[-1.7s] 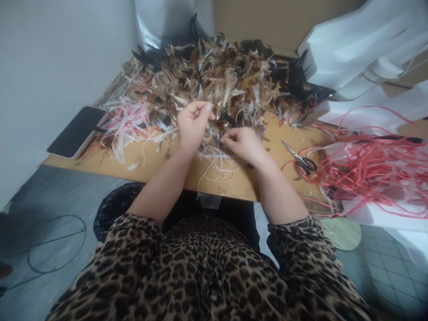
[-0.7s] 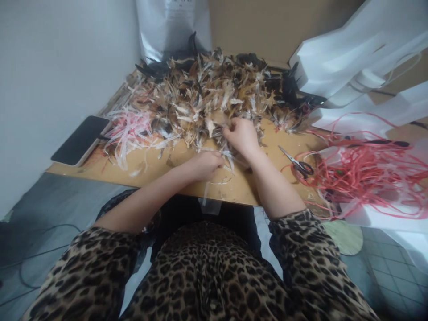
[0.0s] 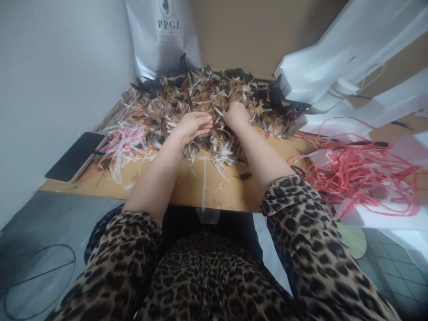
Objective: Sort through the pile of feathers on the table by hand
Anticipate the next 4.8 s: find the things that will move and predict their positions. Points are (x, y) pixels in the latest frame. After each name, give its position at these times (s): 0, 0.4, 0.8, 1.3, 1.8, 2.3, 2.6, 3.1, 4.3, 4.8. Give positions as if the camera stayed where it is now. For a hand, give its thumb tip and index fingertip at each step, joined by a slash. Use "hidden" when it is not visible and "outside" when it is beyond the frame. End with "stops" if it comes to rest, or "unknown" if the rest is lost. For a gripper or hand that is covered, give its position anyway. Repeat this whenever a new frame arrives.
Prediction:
small dark feather: (244, 177) (244, 177) (244, 177) (244, 177) (244, 177) (246, 175) (240, 151) (225, 125) hidden hidden
left hand: (216, 117)/(211, 116) (215, 113)/(210, 112) (190, 153)/(187, 141) (211, 132)/(205, 130) (201, 135)/(199, 121) (218, 129)/(216, 131) (218, 130)/(217, 131) (218, 131)/(218, 130) (217, 128)/(212, 129) (221, 132)/(219, 133)
right hand: (224, 112)/(226, 110) (222, 109)/(224, 110) (251, 159)/(253, 139) (221, 139)/(219, 127) (239, 136)/(234, 124) (251, 178)/(244, 174) (234, 154)/(236, 158) (225, 124)/(230, 127) (226, 151)/(225, 152) (225, 124)/(232, 129)

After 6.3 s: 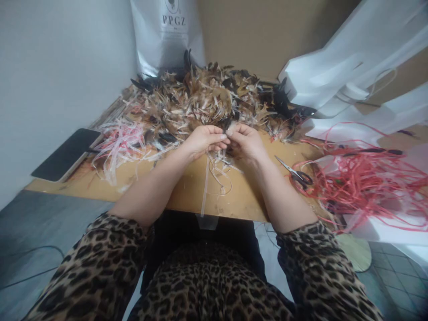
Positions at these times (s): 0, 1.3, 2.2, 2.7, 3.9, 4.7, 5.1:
left hand: (227, 137)/(226, 137) (221, 132)/(219, 131) (226, 132)/(221, 131) (226, 133)/(223, 133) (225, 136)/(222, 137) (225, 139)/(226, 139) (222, 135)/(225, 134)
right hand: (226, 131)/(232, 135) (238, 127)/(232, 125) (227, 126)/(232, 135) (226, 127)/(232, 134) (240, 155)/(238, 156) (246, 119)/(248, 124) (244, 118)/(245, 124)

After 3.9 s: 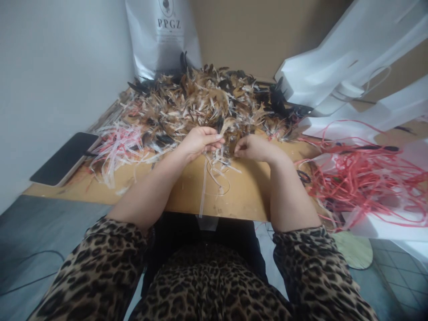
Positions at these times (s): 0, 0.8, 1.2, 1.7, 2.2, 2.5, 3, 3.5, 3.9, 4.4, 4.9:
small bunch of feathers: (225, 128) (227, 129) (223, 125) (218, 120) (222, 125) (223, 125) (224, 126) (224, 127) (215, 111) (210, 106) (214, 114)
left hand: (222, 136)/(218, 137) (222, 140)/(223, 139) (219, 135)/(221, 134) (216, 132)/(217, 130) (222, 135)/(218, 135) (223, 136)/(220, 136) (225, 136)/(222, 137) (227, 137)/(225, 140) (217, 119)/(211, 126) (211, 113)/(205, 120) (215, 125)/(210, 127)
right hand: (237, 155)/(236, 156) (241, 119)/(244, 124) (239, 119)/(241, 124) (237, 117)/(241, 120) (229, 125)/(235, 132) (226, 126)/(232, 133) (223, 128)/(230, 134) (224, 127)/(232, 133) (223, 134)/(224, 136) (211, 148)/(212, 150) (239, 132)/(241, 134)

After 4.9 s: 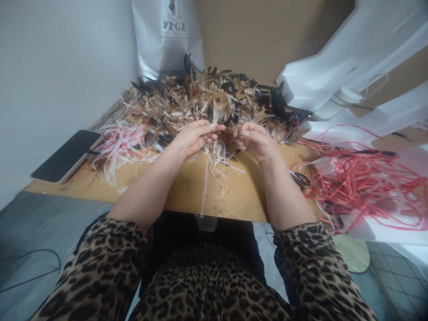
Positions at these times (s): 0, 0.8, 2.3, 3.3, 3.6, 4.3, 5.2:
small bunch of feathers: (217, 115) (219, 118) (216, 112) (210, 107) (213, 113) (224, 123) (224, 125)
left hand: (218, 126)/(212, 128) (219, 128)/(219, 130) (216, 120)/(211, 124) (208, 115)/(205, 118) (214, 125)/(213, 123) (224, 133)/(219, 136) (224, 133)/(221, 136)
right hand: (242, 133)/(243, 136) (232, 127)/(233, 129) (222, 132)/(223, 134) (228, 125)/(231, 127) (235, 120)/(239, 123) (218, 139)/(223, 142) (227, 124)/(231, 133)

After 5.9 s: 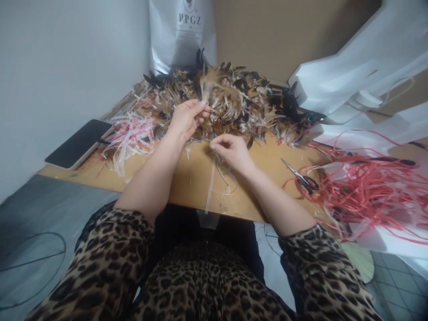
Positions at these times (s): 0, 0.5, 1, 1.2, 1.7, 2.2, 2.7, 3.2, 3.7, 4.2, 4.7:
small bunch of feathers: (208, 89) (209, 90) (212, 91) (222, 105) (233, 116) (233, 117) (233, 123) (235, 122) (235, 124) (232, 109) (230, 105)
left hand: (209, 100)/(205, 106) (209, 100)/(204, 107) (212, 103)/(209, 108) (222, 117)/(220, 119) (229, 128)/(230, 128) (231, 130)/(231, 131) (233, 135)/(233, 138) (233, 137)/(233, 140) (234, 137)/(235, 140) (229, 122)/(226, 129) (231, 117)/(224, 125)
right hand: (211, 146)/(210, 147) (189, 152)/(192, 151) (224, 137)/(226, 139) (236, 125)/(238, 129) (234, 122)/(235, 126) (233, 123)/(233, 127) (233, 125)/(235, 131) (232, 127)/(235, 135) (230, 128)/(237, 137) (232, 157)/(238, 157) (224, 161)/(224, 163)

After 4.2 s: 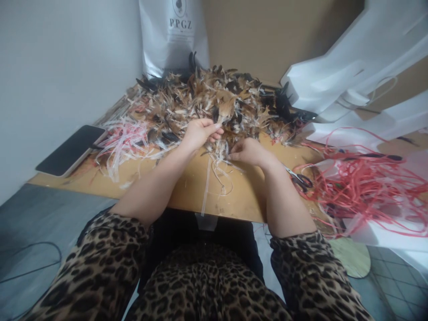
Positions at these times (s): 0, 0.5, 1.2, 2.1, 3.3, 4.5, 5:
small bunch of feathers: (224, 111) (222, 108) (223, 107) (223, 112) (220, 107) (231, 126) (227, 114)
left hand: (222, 124)/(219, 130) (224, 119)/(217, 127) (224, 120)/(218, 128) (224, 123)/(220, 128) (218, 122)/(219, 122) (228, 134)/(226, 138) (225, 125)/(220, 131)
right hand: (227, 158)/(233, 158) (218, 163)/(219, 164) (225, 161)/(220, 161) (227, 150)/(224, 152) (226, 132)/(229, 128) (233, 131)/(237, 135) (236, 128)/(237, 131)

